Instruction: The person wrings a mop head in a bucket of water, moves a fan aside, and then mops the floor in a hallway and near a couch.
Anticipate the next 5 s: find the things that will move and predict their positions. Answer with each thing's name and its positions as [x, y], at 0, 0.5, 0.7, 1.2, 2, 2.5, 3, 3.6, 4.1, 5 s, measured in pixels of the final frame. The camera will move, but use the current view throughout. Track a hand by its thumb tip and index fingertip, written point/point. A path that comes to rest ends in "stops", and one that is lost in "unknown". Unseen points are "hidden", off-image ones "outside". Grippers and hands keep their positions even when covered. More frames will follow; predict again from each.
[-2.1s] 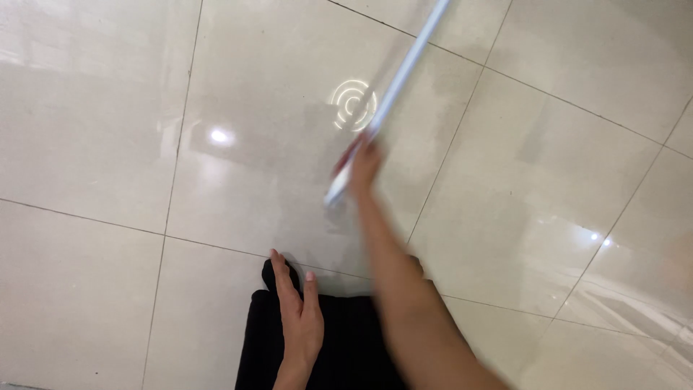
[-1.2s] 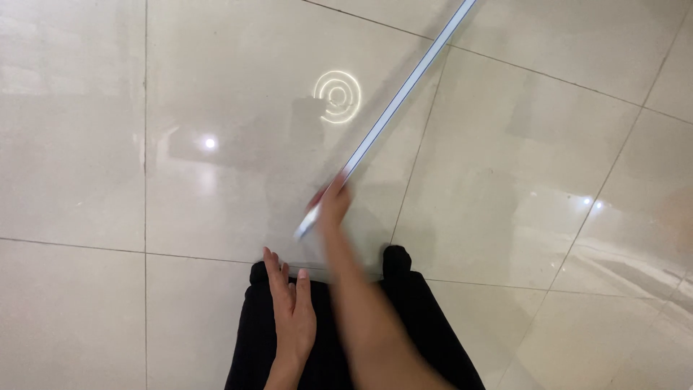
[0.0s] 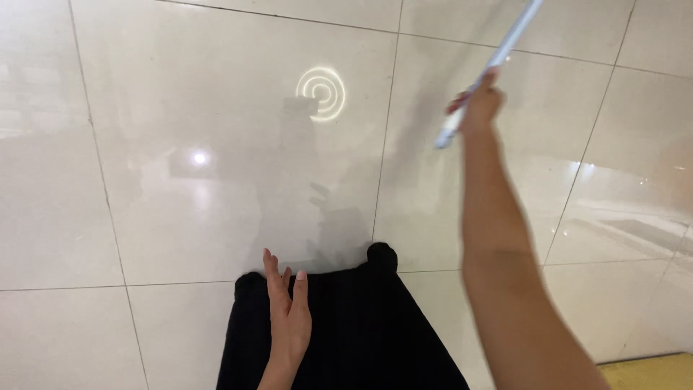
string mop with pale handle: [509, 43] [458, 94] [480, 78] [517, 75] [592, 260] [91, 265] outside hidden hidden hidden
left hand: [301, 271]/[265, 251] [303, 259]/[267, 238] [315, 264]/[280, 242] [313, 268]/[280, 237] outside outside outside unknown
right hand: [499, 67]/[474, 93] [373, 189]/[353, 201] [409, 153]/[394, 164] [458, 134]/[435, 153] [443, 264]/[457, 267] outside outside outside outside unknown

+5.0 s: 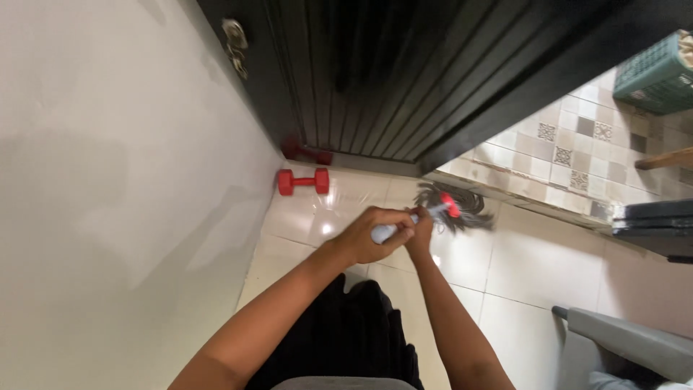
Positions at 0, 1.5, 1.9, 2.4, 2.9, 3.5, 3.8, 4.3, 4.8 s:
string mop with pale handle: [427, 213] [401, 196] [297, 170] [408, 202] [449, 217] [305, 165] [352, 173] [453, 223] [342, 174]
left hand: [410, 234]/[410, 231] [356, 203]/[372, 190] [285, 199]/[300, 188] [364, 232]/[370, 230] [406, 222]/[410, 223] [360, 212]/[357, 210] [359, 211]/[366, 211] [417, 245]/[422, 245] [323, 212]/[326, 212]
right hand: [401, 217]/[409, 214] [368, 206]/[369, 201] [273, 193]/[274, 185] [375, 213]/[378, 213] [415, 215]/[419, 217] [302, 187]/[300, 178] [329, 197]/[325, 188] [422, 226]/[428, 231] [312, 189]/[318, 187]

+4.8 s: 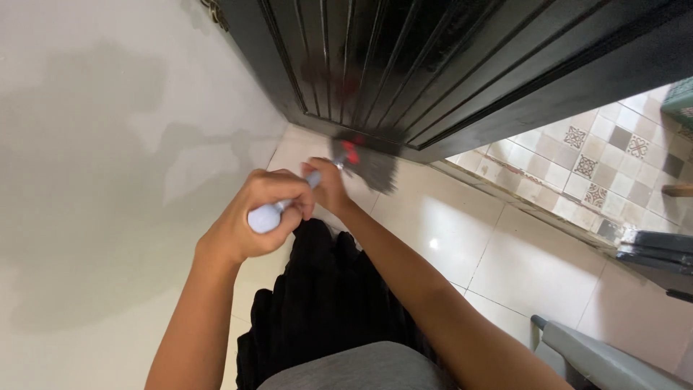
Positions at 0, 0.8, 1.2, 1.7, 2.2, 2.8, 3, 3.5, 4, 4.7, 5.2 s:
string mop with pale handle: [331, 166] [409, 195] [455, 239] [456, 240] [362, 198] [298, 181] [359, 209] [452, 241] [358, 225] [408, 251] [442, 253]
left hand: [295, 213]/[298, 214] [368, 243]/[369, 245] [413, 258]/[415, 264] [412, 247]/[411, 253] [291, 200]/[293, 205] [298, 255]/[302, 256] [311, 265]/[317, 270] [394, 275]/[399, 278] [360, 238]/[355, 241] [383, 293]/[394, 305] [388, 267]/[392, 272]
right hand: [303, 174]/[310, 172] [377, 203]/[381, 206] [423, 230]/[429, 239] [420, 229]/[425, 234] [329, 194]/[328, 187] [277, 206]/[277, 198] [326, 217]/[329, 212] [414, 233]/[422, 236] [301, 198]/[301, 185] [371, 245]/[380, 236] [402, 242]/[404, 241]

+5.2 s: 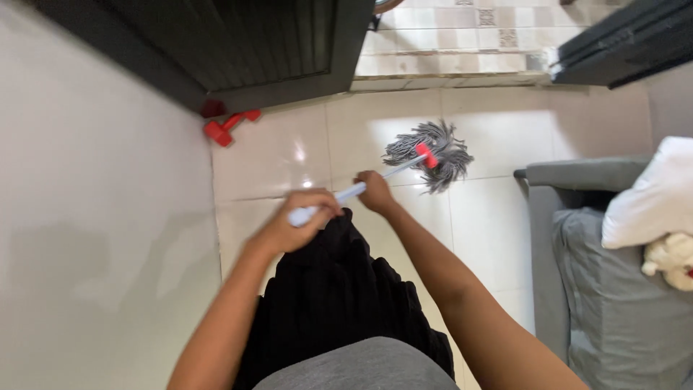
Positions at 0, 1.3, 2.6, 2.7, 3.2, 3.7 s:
string mop with pale handle: [388, 174] [388, 180] [270, 214] [265, 217] [220, 225] [263, 247]
left hand: [331, 211]/[337, 213] [343, 221]/[350, 222] [370, 232]/[378, 228] [372, 233]/[382, 226] [331, 202]/[341, 195] [295, 240]/[317, 241]
right hand: [357, 187]/[358, 185] [360, 190]/[364, 189] [275, 203]/[274, 211] [266, 208]/[272, 214] [260, 204]/[243, 203] [260, 215]/[258, 198]

